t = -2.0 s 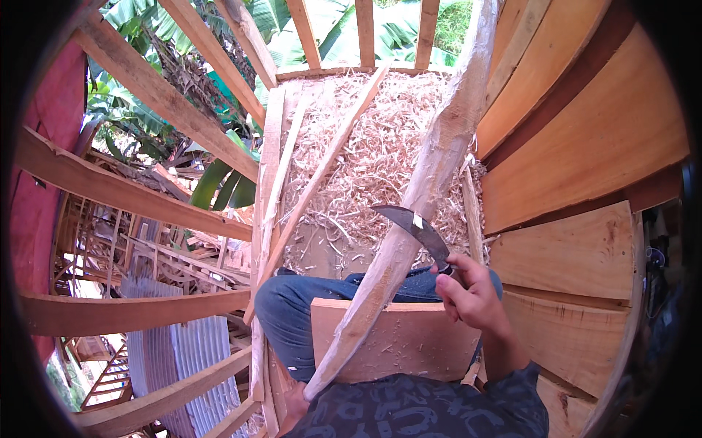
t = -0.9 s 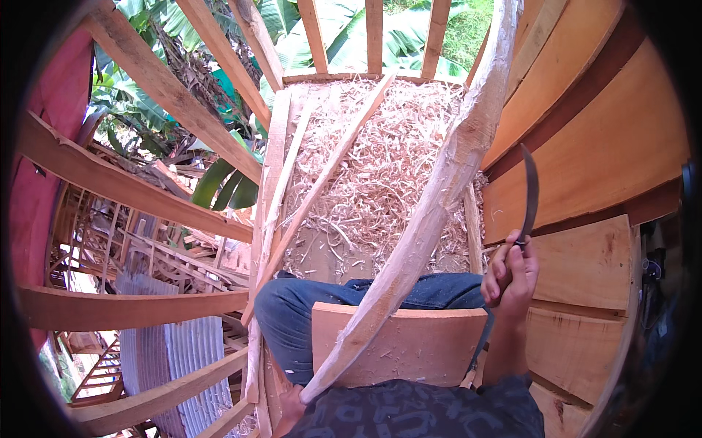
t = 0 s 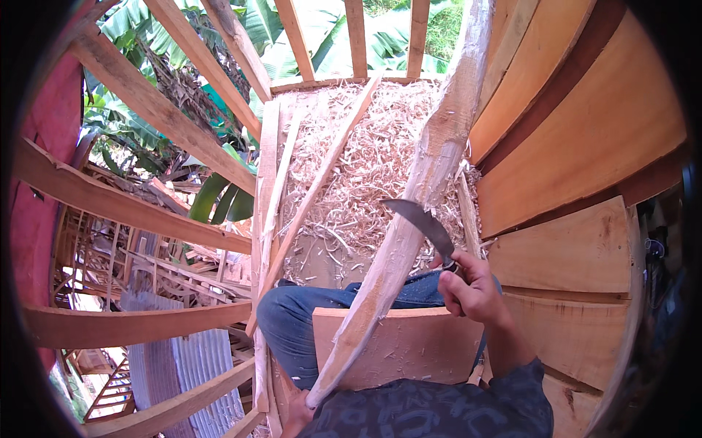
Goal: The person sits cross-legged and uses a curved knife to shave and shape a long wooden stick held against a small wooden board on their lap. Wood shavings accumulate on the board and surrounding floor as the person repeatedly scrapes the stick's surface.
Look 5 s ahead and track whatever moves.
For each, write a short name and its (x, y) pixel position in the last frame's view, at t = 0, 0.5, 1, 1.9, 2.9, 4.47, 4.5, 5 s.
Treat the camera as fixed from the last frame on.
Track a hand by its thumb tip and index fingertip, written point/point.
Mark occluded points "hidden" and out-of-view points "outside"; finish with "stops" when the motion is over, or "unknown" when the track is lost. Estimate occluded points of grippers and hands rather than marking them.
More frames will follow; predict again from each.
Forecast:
curved knife with wooden handle: (440, 239) (449, 227) (427, 243) (455, 226) (417, 256) (380, 259) (393, 223) (365, 269)
long thick carved wooden stick: (418, 203) (419, 198) (418, 201) (430, 198) (423, 193) (362, 197) (364, 195) (376, 192)
right hand: (443, 278)/(434, 271) (449, 267)/(443, 260) (423, 274)/(430, 264) (456, 268)/(450, 260) (437, 271)/(431, 262) (406, 276)/(398, 262) (410, 261)/(404, 247) (393, 259)/(383, 247)

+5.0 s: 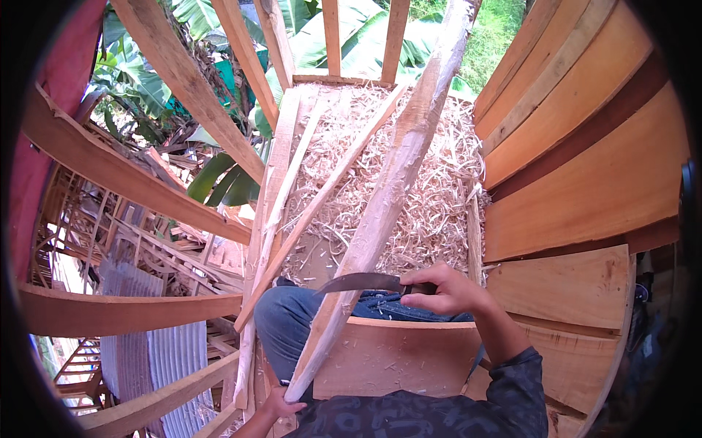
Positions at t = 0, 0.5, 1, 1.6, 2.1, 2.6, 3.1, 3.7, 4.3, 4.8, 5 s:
curved knife with wooden handle: (386, 283) (524, 178) (421, 227) (547, 188) (428, 223) (416, 221) (388, 249) (409, 223) (423, 211) (420, 209) (418, 212)
long thick carved wooden stick: (387, 201) (413, 203) (417, 199) (419, 199) (417, 198) (405, 201) (398, 200) (396, 197) (400, 195) (399, 194) (394, 196)
right hand: (416, 276)/(408, 262) (503, 196)/(501, 188) (420, 272)/(420, 256) (520, 206)/(519, 195) (429, 259)/(430, 242) (411, 255)/(420, 257) (387, 280)/(398, 275) (404, 248)/(416, 246) (415, 237)/(428, 239) (413, 246)/(421, 250) (408, 250)/(419, 250)

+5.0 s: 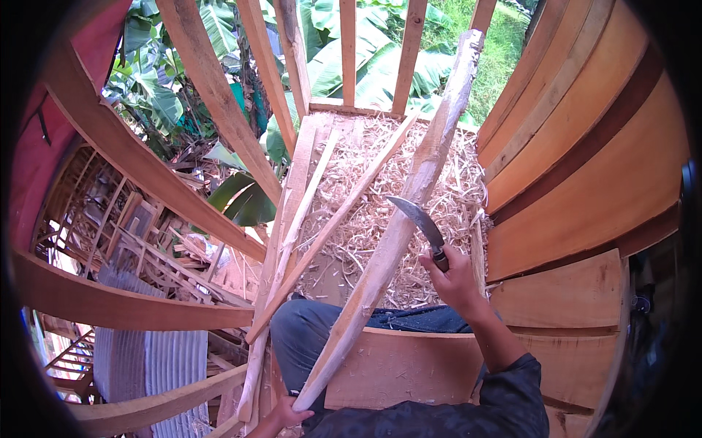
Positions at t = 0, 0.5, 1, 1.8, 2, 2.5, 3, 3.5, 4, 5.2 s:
curved knife with wooden handle: (429, 230) (443, 222) (430, 232) (429, 232) (419, 245) (432, 234) (427, 231) (449, 216) (426, 231) (430, 235)
right hand: (420, 263)/(429, 264) (436, 244)/(443, 247) (431, 259)/(437, 265) (428, 265)/(430, 270) (425, 272)/(429, 276) (433, 265)/(431, 272) (427, 263)/(424, 271) (437, 251)/(436, 257) (427, 261)/(427, 266) (432, 265)/(430, 275)

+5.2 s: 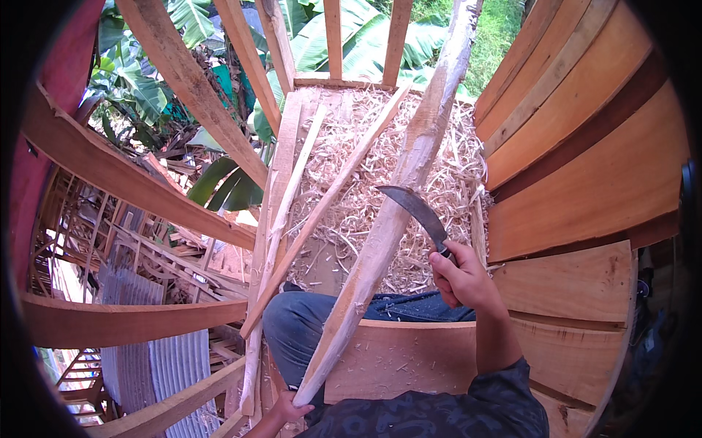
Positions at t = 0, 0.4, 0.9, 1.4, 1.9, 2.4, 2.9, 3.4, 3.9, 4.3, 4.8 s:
curved knife with wooden handle: (429, 221) (429, 221) (420, 217) (422, 215) (433, 227) (429, 226) (432, 221) (425, 218) (420, 210) (423, 206) (424, 196)
right hand: (432, 255)/(430, 265) (431, 255)/(428, 264) (421, 254)/(419, 267) (419, 251)/(420, 260) (431, 266)/(426, 272) (432, 261)/(428, 270) (430, 258)/(429, 266) (422, 255)/(418, 262) (417, 248)/(416, 255) (412, 238)/(417, 245) (414, 233)/(422, 233)

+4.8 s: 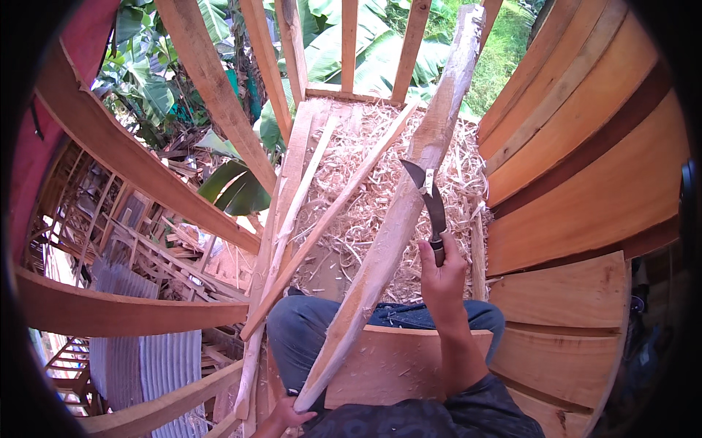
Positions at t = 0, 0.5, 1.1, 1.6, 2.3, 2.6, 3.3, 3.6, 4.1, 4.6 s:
curved knife with wooden handle: (434, 207) (436, 204) (452, 213) (443, 230) (420, 271) (457, 221) (447, 213) (447, 213) (445, 203) (422, 232)
right hand: (423, 241)/(431, 242) (425, 245)/(425, 245) (438, 250)/(443, 254) (438, 261)/(444, 261) (455, 261)/(456, 260) (469, 249)/(470, 246) (450, 247)/(450, 248) (452, 243)/(454, 242) (449, 235)/(451, 237) (434, 262)/(437, 261)

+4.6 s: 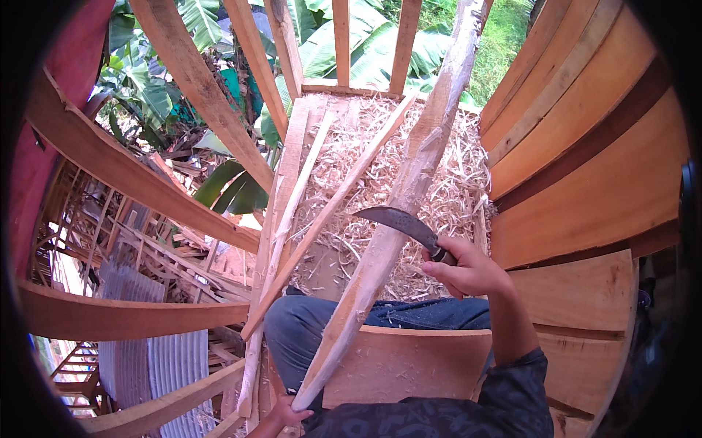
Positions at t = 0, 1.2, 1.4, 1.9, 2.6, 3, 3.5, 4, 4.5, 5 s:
curved knife with wooden handle: (418, 231) (546, 183) (498, 174) (560, 188) (545, 437) outside (505, 327) (445, 275) (465, 256) (461, 264)
long thick carved wooden stick: (404, 205) (406, 201) (393, 205) (395, 197) (382, 244) (437, 275) (410, 261) (418, 252) (433, 260) (437, 270)
left hand: (312, 413)/(301, 410) (311, 409)/(302, 407) (309, 412)/(300, 408) (313, 407)/(305, 404) (304, 417)/(288, 414) (304, 425)/(288, 425) (313, 433)/(299, 428) stops
right hand: (431, 262)/(435, 261) (520, 190)/(519, 193) (479, 214)/(479, 214) (535, 193)/(529, 198) unknown

